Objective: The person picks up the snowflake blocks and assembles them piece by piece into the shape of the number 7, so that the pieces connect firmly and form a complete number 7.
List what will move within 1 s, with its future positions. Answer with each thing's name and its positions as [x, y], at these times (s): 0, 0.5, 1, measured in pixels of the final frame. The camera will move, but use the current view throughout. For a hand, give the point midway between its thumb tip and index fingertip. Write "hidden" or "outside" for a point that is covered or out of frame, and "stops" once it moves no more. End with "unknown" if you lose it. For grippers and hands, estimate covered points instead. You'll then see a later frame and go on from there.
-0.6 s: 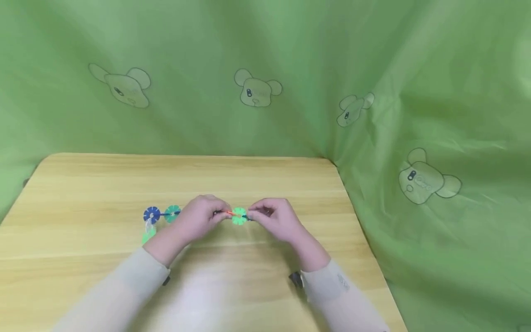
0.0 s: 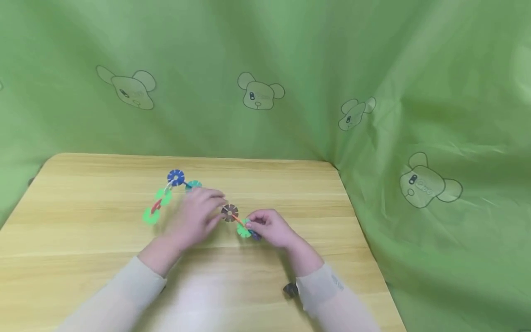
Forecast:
multicolored snowflake block assembly: [200, 190] [228, 191] [240, 234]
left hand: [238, 206] [194, 185] [224, 202]
right hand: [259, 225] [265, 238] [255, 292]

